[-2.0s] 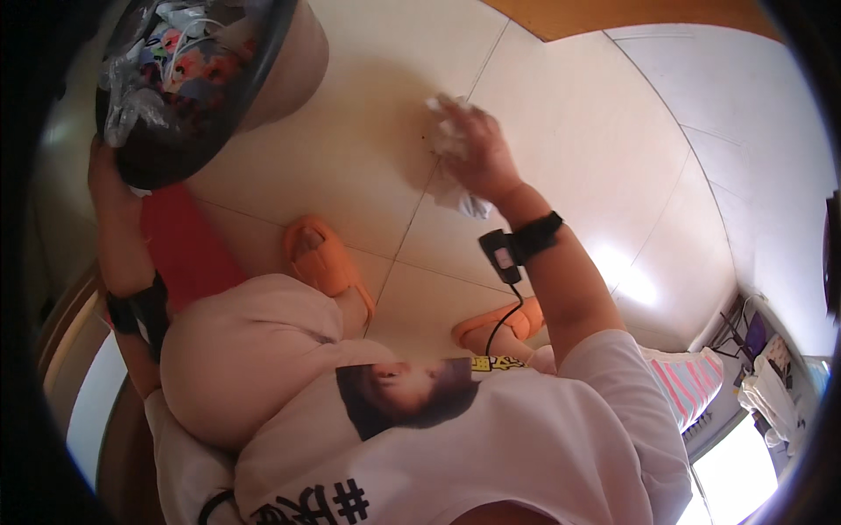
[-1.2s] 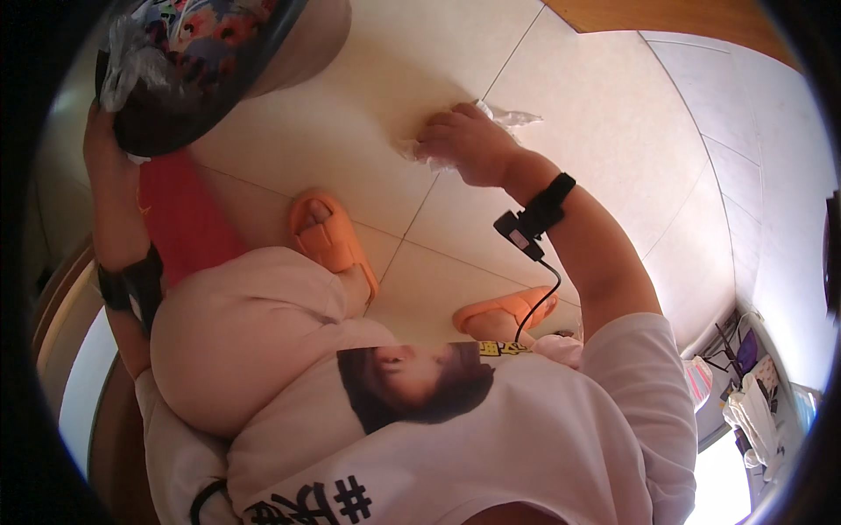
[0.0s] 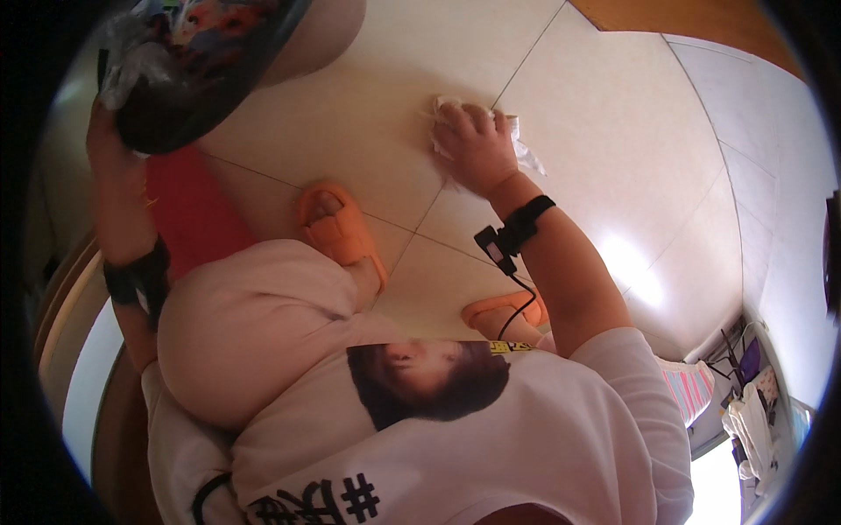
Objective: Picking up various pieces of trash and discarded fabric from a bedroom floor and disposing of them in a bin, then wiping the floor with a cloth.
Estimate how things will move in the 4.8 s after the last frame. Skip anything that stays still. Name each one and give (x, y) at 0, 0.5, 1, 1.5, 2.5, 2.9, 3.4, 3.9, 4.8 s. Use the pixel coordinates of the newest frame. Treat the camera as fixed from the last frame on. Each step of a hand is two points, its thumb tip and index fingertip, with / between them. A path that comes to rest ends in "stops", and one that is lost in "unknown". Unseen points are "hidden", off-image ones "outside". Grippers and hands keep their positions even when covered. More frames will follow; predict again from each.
brown trash bin with black rim: (223, 52) (254, 21) outside outside outside outside outside outside (212, 6)
large crumpled white cloth: (480, 134) (561, 42) (122, 18) (179, 30) outside outside outside outside outside
small white wipe: hidden hidden hidden hidden (125, 155) (313, 163) (519, 151) (631, 262) (545, 59)
left hand: (119, 89)/(128, 75) (133, 71)/(139, 56) (151, 79)/(151, 64) (117, 71)/(93, 83) unknown
right hand: (444, 153)/(446, 132) (651, 8)/outside unknown

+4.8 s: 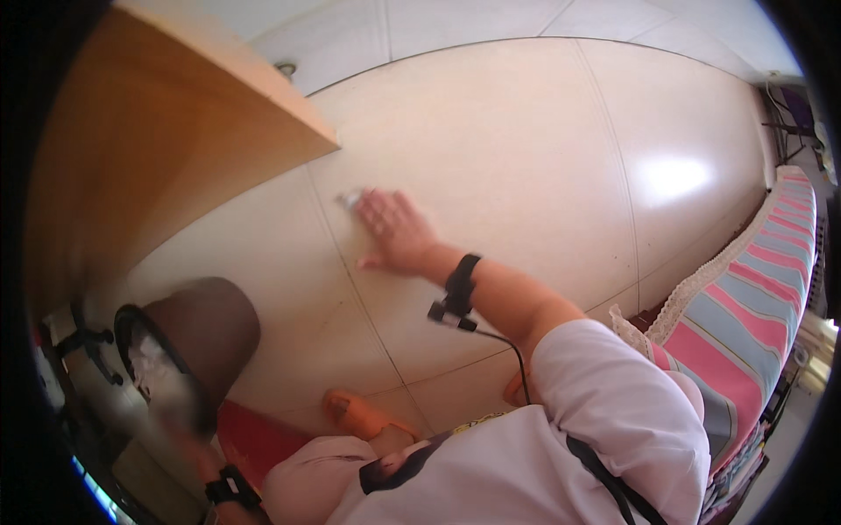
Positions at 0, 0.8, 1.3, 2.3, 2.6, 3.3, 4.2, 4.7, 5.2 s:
brown trash bin with black rim: (187, 349) (194, 359) (192, 358) (192, 337) (190, 338) (195, 343) (197, 327) (194, 321) (195, 344)
small white wipe: (352, 201) (380, 67) (358, 150) (491, 107) (549, 80) (347, 168) (360, 238) (531, 239) (413, 377)
left hand: (166, 414)/(163, 403) (178, 418)/(169, 414) (172, 424)/(172, 411) (169, 417)/(169, 407) (174, 415)/(165, 410) (178, 411)/(166, 408) (177, 394)/(163, 386) (169, 397)/(161, 385) (167, 404)/(152, 391)
right hand: (364, 260)/(366, 201) (409, 69)/(399, 63) (397, 164)/(374, 162) (491, 138)/(487, 120) (556, 99)/(552, 83) (365, 222)/(352, 181) (374, 274)/(363, 255) (523, 270)/(523, 250) (443, 388)/(420, 388)

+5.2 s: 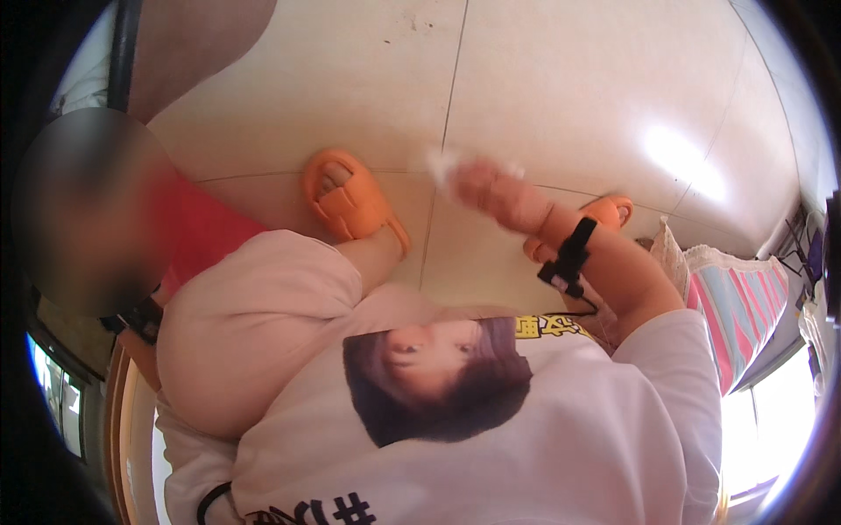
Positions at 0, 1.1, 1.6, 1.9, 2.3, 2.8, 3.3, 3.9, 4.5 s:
brown trash bin with black rim: (158, 50) (142, 109) (146, 97) (158, 61) (120, 102) (130, 92) (173, 88) (176, 90) (185, 79)
large crumpled white cloth: hidden hidden (101, 111) (143, 44) (107, 84) (120, 72) (172, 63) (179, 65) (190, 49)
small white wipe: (453, 168) (305, 114) (366, 12) (468, 8) (556, 14) (408, 39) (434, 74) (480, 22) (450, 51)
left hand: (80, 165)/(66, 148) (80, 150)/(77, 131) (79, 146)/(74, 129) (91, 157)/(82, 143) unknown
right hand: (483, 197)/(460, 184) (361, 135)/(329, 130) (401, 61)/(366, 39) (482, 63)/(459, 32) (470, 51)/(523, 7) (428, 110)/(397, 67) (479, 88)/(429, 81) (464, 15)/(461, 9) (448, 30)/(453, 7)

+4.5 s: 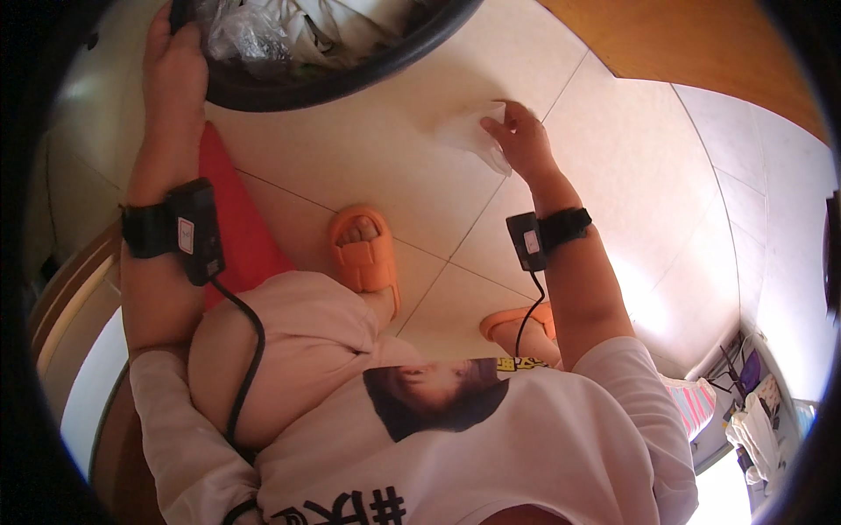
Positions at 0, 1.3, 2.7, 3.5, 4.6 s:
large crumpled white cloth: (339, 26) (340, 37) (342, 38) (334, 35) (339, 45)
small white wipe: (484, 138) (434, 110) (513, 136) (463, 127) (490, 161)
left hand: (193, 19)/outside (193, 27)/(186, 8) (170, 30)/(176, 3) (189, 24)/(184, 2) (201, 18)/(196, 2)
right hand: (490, 123)/(498, 107) (460, 102)/(450, 96) (510, 138)/(518, 138) (452, 156)/(461, 136) (498, 175)/(495, 165)

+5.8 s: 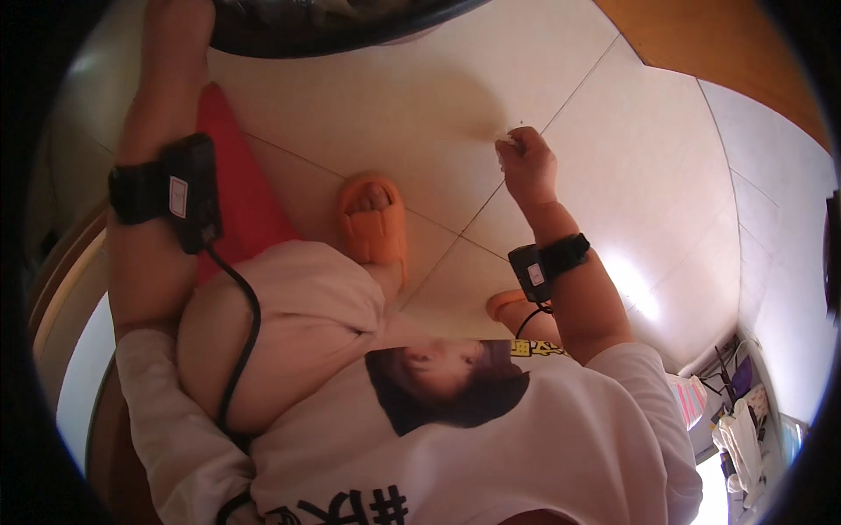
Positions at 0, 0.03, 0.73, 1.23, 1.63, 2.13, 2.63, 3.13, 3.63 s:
brown trash bin with black rim: (335, 21) (334, 22) (341, 15) outside outside outside outside outside outside
small white wipe: (507, 140) (500, 141) (527, 126) (593, 86) hidden hidden hidden hidden hidden
right hand: (498, 146)/(502, 141) (502, 145)/(506, 140) (527, 138)/(525, 132) (591, 77)/(594, 78) unknown

